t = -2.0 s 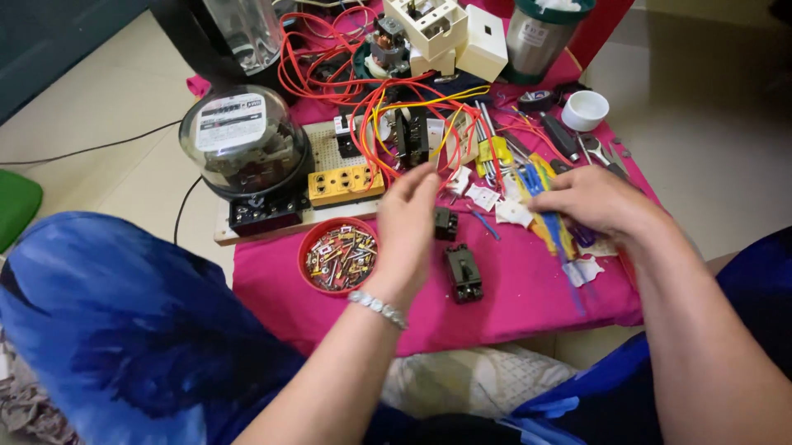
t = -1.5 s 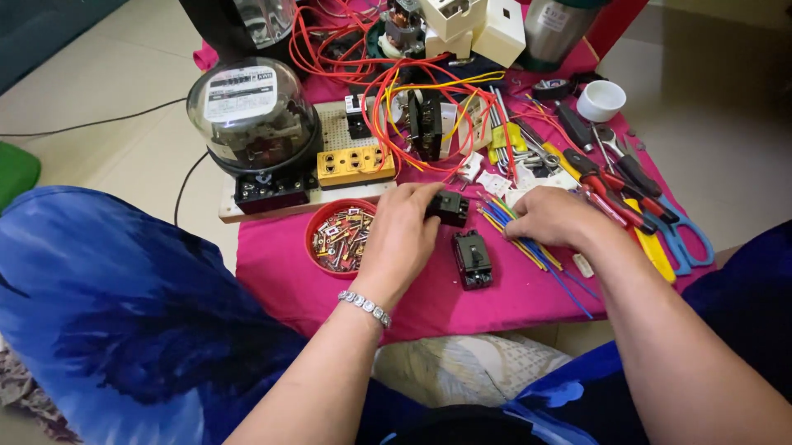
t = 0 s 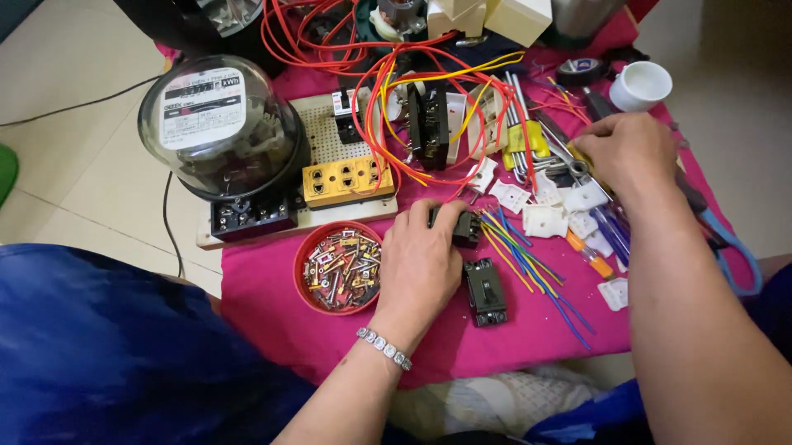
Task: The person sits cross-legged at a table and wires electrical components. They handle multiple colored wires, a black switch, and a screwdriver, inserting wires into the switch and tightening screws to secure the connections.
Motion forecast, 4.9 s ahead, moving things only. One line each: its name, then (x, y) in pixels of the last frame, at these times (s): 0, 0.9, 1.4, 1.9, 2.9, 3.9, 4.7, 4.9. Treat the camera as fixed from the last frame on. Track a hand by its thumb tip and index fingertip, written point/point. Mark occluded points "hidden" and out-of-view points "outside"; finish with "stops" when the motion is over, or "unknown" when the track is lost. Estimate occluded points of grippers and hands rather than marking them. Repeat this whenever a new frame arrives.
hex key set in yellow holder: (525, 140) (525, 140) (525, 140) (525, 140) (522, 142) (546, 128) (544, 128) (529, 135)
right hand: (582, 145)/(589, 141) (572, 133)/(568, 132) (557, 152)/(568, 152) (578, 143)/(583, 133) (523, 163)/(545, 140) (563, 123)/(565, 138) (560, 128)/(557, 118) (532, 145)/(554, 121)

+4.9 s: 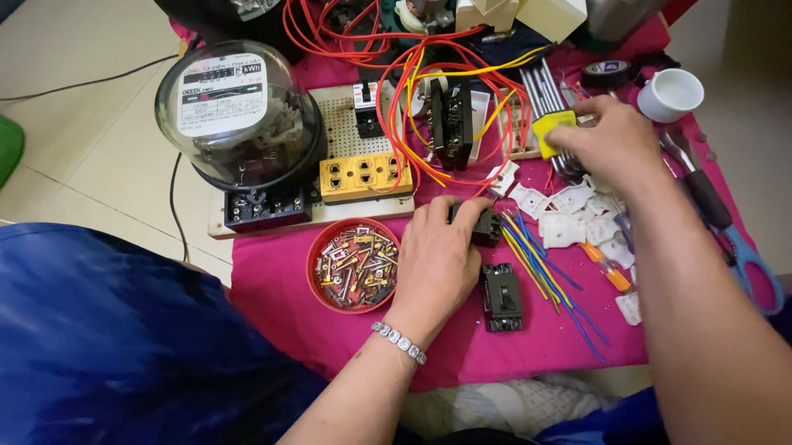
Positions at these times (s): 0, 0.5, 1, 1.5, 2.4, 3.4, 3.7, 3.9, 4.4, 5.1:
black switch: (476, 225) (475, 226) (476, 227) (477, 227) (482, 243) (464, 240) (467, 236) stops
left hand: (465, 248)/(484, 201) (466, 249)/(483, 200) (465, 249)/(484, 199) (467, 249)/(483, 200) (462, 249)/(485, 196) (451, 267)/(444, 225) (446, 257)/(447, 219) stops
right hand: (556, 142)/(579, 116) (551, 130)/(574, 114) (601, 134)/(597, 114) (602, 141)/(611, 118) (606, 200)/(602, 176) (531, 270)/(536, 260) (557, 248)/(558, 239) (571, 244)/(572, 235) (555, 256)/(560, 249) (562, 251)/(566, 238)

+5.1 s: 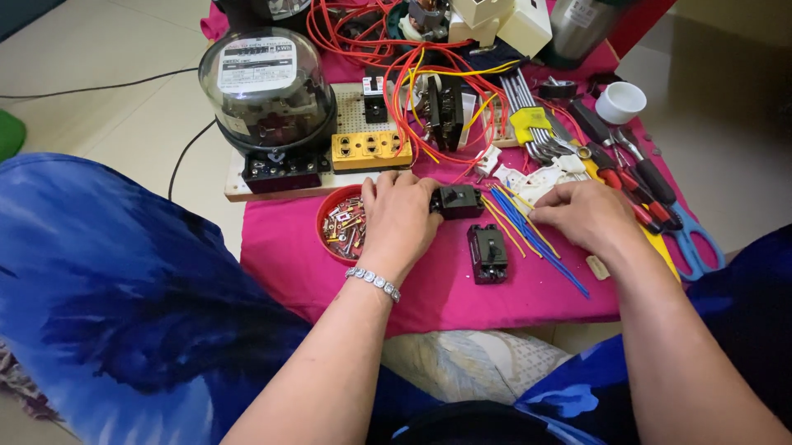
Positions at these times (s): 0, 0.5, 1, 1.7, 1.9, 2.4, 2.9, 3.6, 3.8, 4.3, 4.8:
black switch: (458, 201) (450, 198) (450, 197) (451, 198) (455, 196) (469, 164) (470, 174) (465, 170) (461, 169) (453, 168) (422, 155)
bundle of blue and yellow wires: (527, 231) (513, 220) (514, 216) (525, 225) (524, 225) (555, 227) stops
long red-handled screwdriver: hidden hidden hidden hidden hidden (612, 194) (612, 194) (611, 195) (614, 198) (629, 202) (565, 192)
left hand: (435, 220)/(437, 188) (428, 213)/(430, 187) (429, 212)/(430, 185) (434, 218)/(426, 189) (441, 214)/(430, 191) (454, 178)/(449, 167) (448, 173)/(448, 166) (444, 170)/(443, 162) (442, 171)/(439, 161) (443, 171)/(436, 156) (396, 147)/(417, 144)
right hand: (534, 217)/(537, 211) (509, 224)/(513, 219) (517, 219)/(523, 222) (521, 219)/(521, 211) (518, 217)/(520, 209) (642, 197)/(647, 200) (614, 199)/(616, 194) (620, 212)/(618, 206) (604, 214)/(610, 210) (644, 205)/(631, 229) (596, 217)/(575, 206)

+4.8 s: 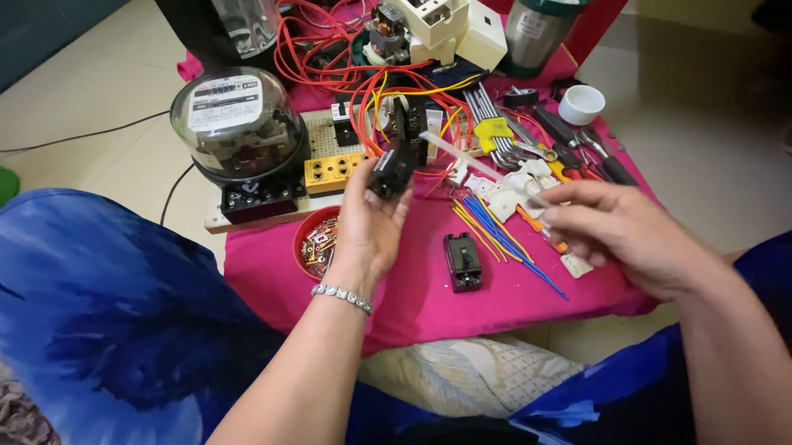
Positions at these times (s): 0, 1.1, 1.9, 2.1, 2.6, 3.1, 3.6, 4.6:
black switch: (392, 171) (380, 160) (377, 155) (376, 153) (366, 149) stops
long red-handled screwdriver: (526, 194) (473, 218) (467, 223) (471, 221) (466, 206) (464, 215) (470, 204) (473, 209)
left hand: (366, 166)/(389, 161) (352, 163)/(366, 145) (358, 158)/(358, 140) (360, 157)/(358, 139) (348, 154)/(346, 136) (349, 155)/(344, 137) (352, 155)/(347, 138) (359, 156)/(352, 142)
right hand: (556, 215)/(538, 207) (490, 225)/(477, 232) (478, 231)/(462, 219) (477, 239)/(465, 215) (479, 220)/(476, 191) (482, 210)/(477, 238) (486, 221)/(481, 198) (501, 206)/(489, 219)

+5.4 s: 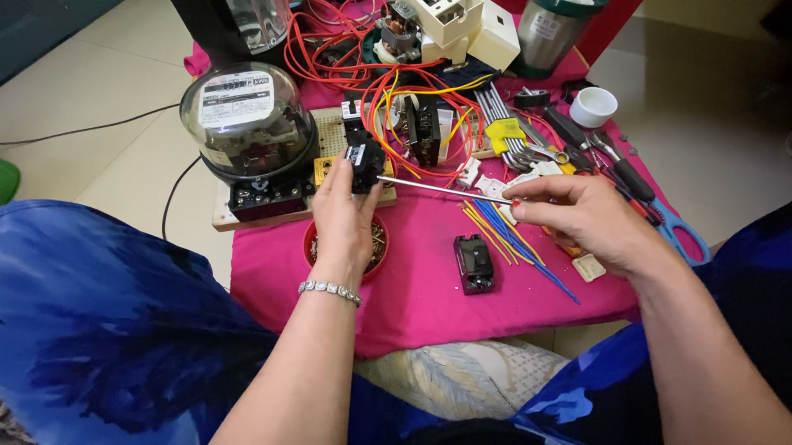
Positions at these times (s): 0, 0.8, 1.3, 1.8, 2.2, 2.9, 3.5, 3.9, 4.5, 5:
long red-handled screwdriver: (495, 200) (483, 206) (489, 211) (485, 211) (477, 214) (474, 204) (477, 203) (475, 204) stops
left hand: (342, 164)/(348, 149) (349, 161)/(359, 147) (358, 160)/(354, 147) (355, 158)/(348, 142) (349, 154)/(341, 141) (357, 157)/(348, 142) stops
right hand: (519, 213)/(509, 199) (506, 214)/(495, 206) (503, 216)/(492, 203) (495, 225)/(488, 207) (485, 231)/(478, 214) (490, 232)/(482, 209) (498, 200)/(484, 212) (498, 207)/(490, 220) (491, 225)/(483, 196) (493, 222)/(487, 201)

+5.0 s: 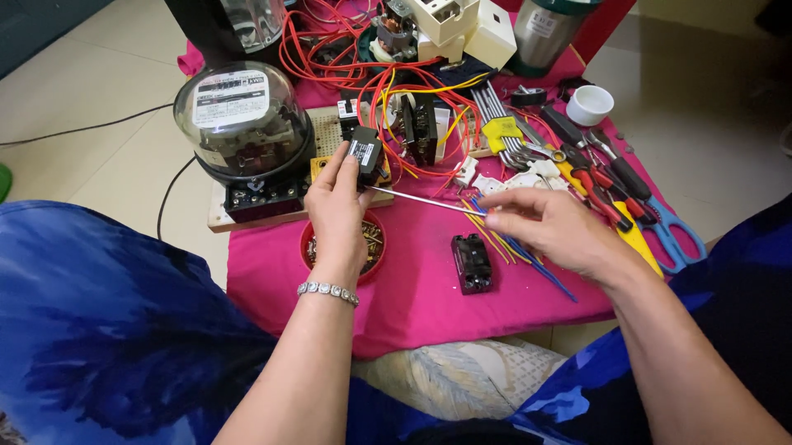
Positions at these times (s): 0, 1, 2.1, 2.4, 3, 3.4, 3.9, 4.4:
black switch: (365, 156) (368, 159) (417, 187) (421, 184) (431, 190) (426, 182) (425, 177) (425, 175)
long red-handled screwdriver: (476, 214) (477, 220) (530, 199) (516, 202) (510, 192) stops
short yellow wire: hidden hidden (521, 235) (521, 235) (505, 222) (495, 213) (471, 256) (475, 250)
left hand: (354, 159)/(345, 144) (357, 161)/(347, 146) (397, 186)/(419, 189) (395, 179)/(417, 195) (411, 187)/(422, 199) (408, 180)/(425, 188) stops
right hand: (493, 224)/(486, 203) (495, 228)/(487, 209) (543, 209)/(556, 198) (532, 212)/(542, 201) (487, 225)/(491, 225) (489, 211)/(492, 209) (457, 245)/(458, 237) (458, 239)/(458, 229)

